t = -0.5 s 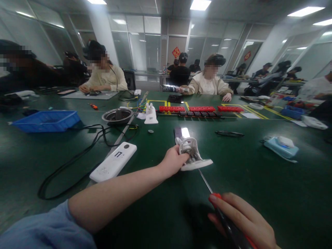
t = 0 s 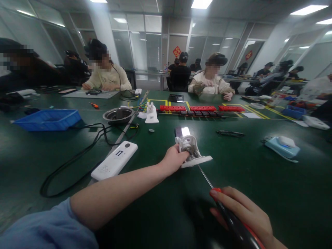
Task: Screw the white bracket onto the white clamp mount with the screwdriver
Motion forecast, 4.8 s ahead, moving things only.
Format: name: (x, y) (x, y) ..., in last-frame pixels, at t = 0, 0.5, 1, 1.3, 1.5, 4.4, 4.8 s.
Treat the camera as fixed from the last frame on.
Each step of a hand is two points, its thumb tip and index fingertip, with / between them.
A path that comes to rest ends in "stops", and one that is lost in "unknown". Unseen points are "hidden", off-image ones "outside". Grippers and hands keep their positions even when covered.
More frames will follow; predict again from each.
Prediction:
red and black screwdriver: (224, 207) (238, 201) (243, 169) (242, 163) (242, 163) hidden (236, 144)
white clamp mount: (192, 154) (193, 154) (185, 152) (188, 152) (189, 153) (187, 157) (193, 160)
white forked bracket: (178, 140) (177, 141) (167, 145) (169, 145) (169, 145) hidden (180, 141)
left hand: (189, 154)/(190, 147) (189, 154)/(191, 148) (183, 154)/(182, 145) (186, 154)/(183, 144) (187, 155)/(182, 144) (179, 147)/(186, 151) (185, 161)/(190, 150)
right hand: (218, 206)/(210, 191) (223, 197)/(230, 190) (284, 187)/(230, 158) (252, 165)/(258, 154) (278, 164)/(255, 156) unknown

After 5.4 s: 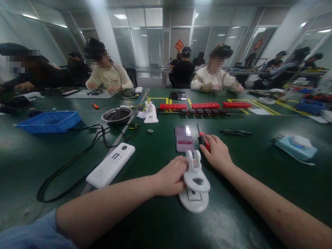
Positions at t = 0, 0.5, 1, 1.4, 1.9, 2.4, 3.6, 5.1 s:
white clamp mount: (194, 187) (191, 188) (220, 191) (272, 184) (282, 182) (280, 193) hidden (183, 182)
white forked bracket: (193, 160) (194, 161) (228, 165) (287, 162) (304, 157) (246, 151) (132, 164) (132, 164)
left hand: (191, 184)/(199, 166) (175, 158)/(180, 151) (179, 159)/(182, 151) (180, 161)/(184, 152) (183, 166)/(187, 155) (207, 244)/(222, 242) outside (184, 190)/(183, 146)
right hand: (203, 145)/(204, 136) (183, 169)/(190, 149) (219, 171)/(221, 158) (273, 164)/(276, 154) (288, 155)/(295, 148) (236, 152)/(254, 130) unknown

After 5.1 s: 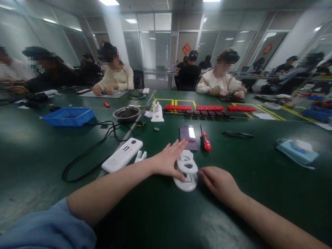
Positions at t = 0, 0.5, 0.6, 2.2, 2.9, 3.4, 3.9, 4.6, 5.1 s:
white clamp mount: (186, 171) (193, 169) (194, 169) (182, 177) (185, 174) (185, 174) (185, 173) (185, 172) (184, 160)
white forked bracket: (141, 157) (141, 157) (141, 157) (144, 150) (186, 152) (186, 149) (186, 150) (187, 151) (182, 141)
round grey washer: hidden (215, 160) (215, 161) hidden (208, 171) (208, 171) (208, 171) (207, 170) (184, 152)
left hand: (187, 178)/(187, 142) (190, 167)/(196, 151) (190, 166)/(198, 151) (181, 170)/(185, 158) (183, 169)/(188, 154) (182, 171)/(186, 154) unknown
right hand: (200, 173)/(199, 177) (214, 157)/(209, 157) (215, 157)/(209, 158) (139, 153)/(139, 143) (182, 146)/(185, 145) (180, 153)/(185, 148) (187, 136)/(184, 133) (207, 172)/(211, 175) (190, 150)/(186, 152)

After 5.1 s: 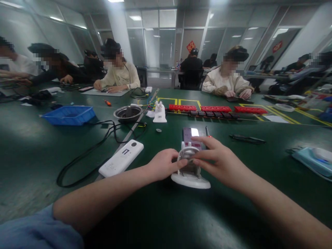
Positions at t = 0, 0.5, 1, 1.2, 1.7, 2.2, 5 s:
white clamp mount: (190, 170) (191, 176) (191, 178) (191, 177) (189, 167) (188, 166) (185, 159)
left hand: (188, 160)/(183, 165) (185, 165)/(184, 166) (186, 167)/(187, 167) (186, 165)/(187, 166) (184, 162)/(185, 163) (181, 161)/(183, 163) (185, 162)/(186, 155)
right hand: (197, 159)/(192, 161) (192, 162)/(188, 160) (205, 163)/(212, 166) (202, 163)/(205, 167) (198, 163)/(198, 165) (187, 158)/(188, 158) unknown

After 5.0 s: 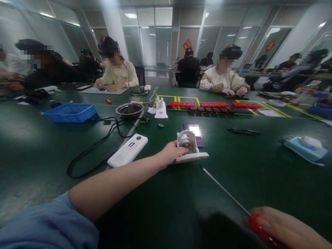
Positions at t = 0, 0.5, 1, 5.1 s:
left hand: (189, 151)/(189, 145) (190, 152)/(191, 147) (188, 153)/(191, 149) (185, 142)/(188, 143)

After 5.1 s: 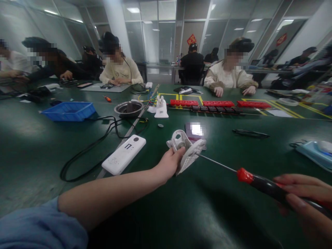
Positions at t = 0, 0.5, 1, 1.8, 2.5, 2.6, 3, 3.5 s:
red and black screwdriver: hidden (280, 153) (223, 138) (222, 140) stops
white clamp mount: (187, 151) (193, 153) (204, 184) (197, 179) (308, 200) (310, 198) (318, 191) outside
white forked bracket: (170, 144) (176, 143) (197, 151) (198, 148) (326, 171) (330, 170) outside (229, 161)
left hand: (184, 146)/(188, 146) (188, 148)/(194, 149) (201, 185)/(206, 160) (191, 174)/(189, 141) (193, 169)/(191, 147) (193, 168)/(191, 147) (194, 168)/(193, 149) (212, 240)/(227, 216)

